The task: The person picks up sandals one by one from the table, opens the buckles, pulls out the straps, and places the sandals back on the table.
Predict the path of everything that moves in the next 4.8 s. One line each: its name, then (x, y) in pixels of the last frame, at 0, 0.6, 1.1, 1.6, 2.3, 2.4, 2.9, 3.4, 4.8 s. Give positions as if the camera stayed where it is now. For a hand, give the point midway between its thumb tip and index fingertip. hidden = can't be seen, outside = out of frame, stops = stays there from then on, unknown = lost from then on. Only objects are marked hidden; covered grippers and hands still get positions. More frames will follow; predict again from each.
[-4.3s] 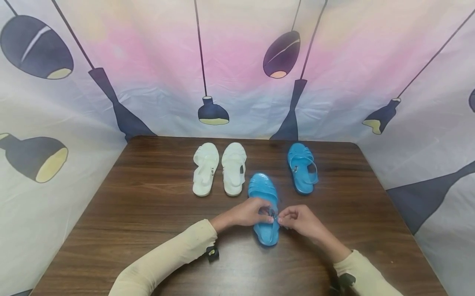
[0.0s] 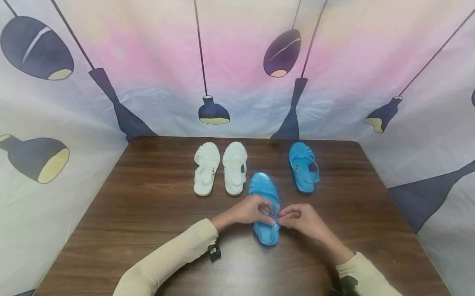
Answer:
left hand: (268, 221) (267, 222) (270, 220) (269, 220) (268, 221) (268, 221) (269, 219) (263, 214) (259, 210)
right hand: (273, 218) (273, 217) (272, 216) (272, 214) (272, 213) (273, 211) (286, 213) (287, 220) (268, 215)

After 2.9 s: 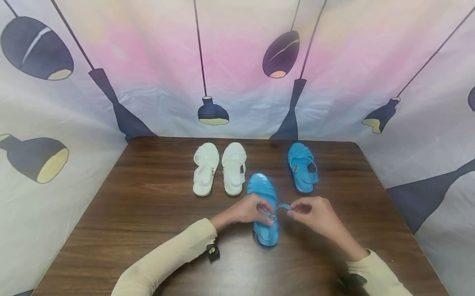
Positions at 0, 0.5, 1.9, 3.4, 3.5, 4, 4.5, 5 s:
left hand: (268, 219) (262, 214) (258, 211) (257, 204) (260, 202) (270, 211) (258, 207) (268, 211)
right hand: (284, 213) (285, 220) (267, 215) (270, 215) stops

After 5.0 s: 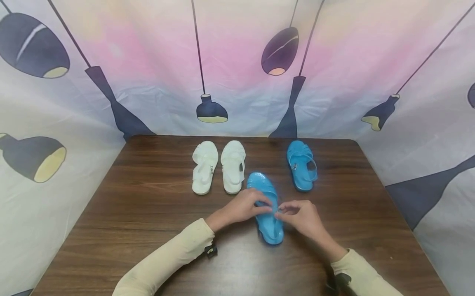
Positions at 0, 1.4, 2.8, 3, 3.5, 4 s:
blue sandal: (266, 207) (266, 206) (270, 196) (272, 184) (275, 166) (274, 164)
left hand: (267, 209) (250, 206) (260, 205) (261, 191) (261, 170) (261, 166)
right hand: (271, 213) (275, 211) (274, 206) (276, 194) (276, 173) (275, 167)

